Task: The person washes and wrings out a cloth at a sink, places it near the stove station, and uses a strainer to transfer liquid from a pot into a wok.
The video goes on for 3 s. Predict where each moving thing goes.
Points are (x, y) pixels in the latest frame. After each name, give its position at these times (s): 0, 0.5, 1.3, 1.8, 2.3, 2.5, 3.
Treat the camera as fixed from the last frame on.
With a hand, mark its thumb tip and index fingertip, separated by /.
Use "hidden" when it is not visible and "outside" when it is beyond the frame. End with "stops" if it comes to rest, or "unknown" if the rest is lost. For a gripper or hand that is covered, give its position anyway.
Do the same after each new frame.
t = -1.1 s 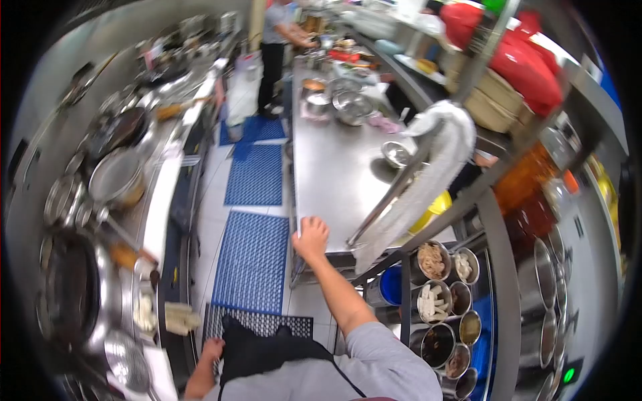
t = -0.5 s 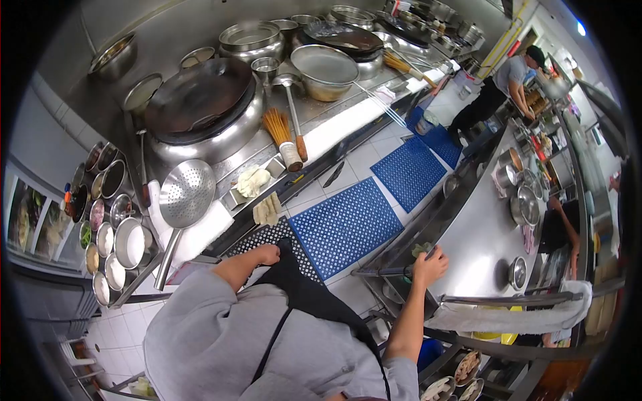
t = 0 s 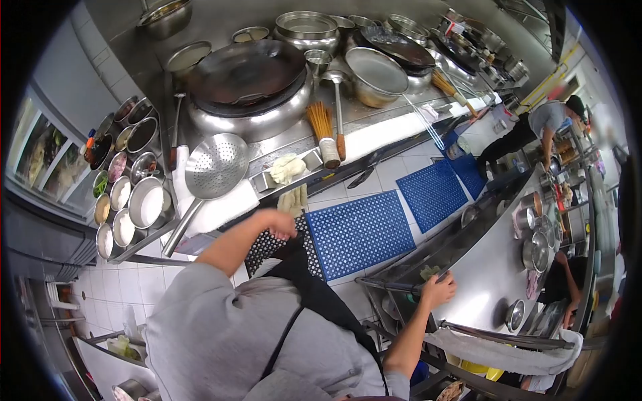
left hand: (294, 235)/(285, 240) (266, 95)/(257, 92) (277, 88)/(267, 94) (284, 88)/(272, 94) (281, 90)/(269, 93) stops
right hand: (438, 278)/(451, 273) (438, 278)/(451, 273) (442, 269)/(460, 262) (442, 269)/(461, 264) (446, 268)/(463, 266) stops

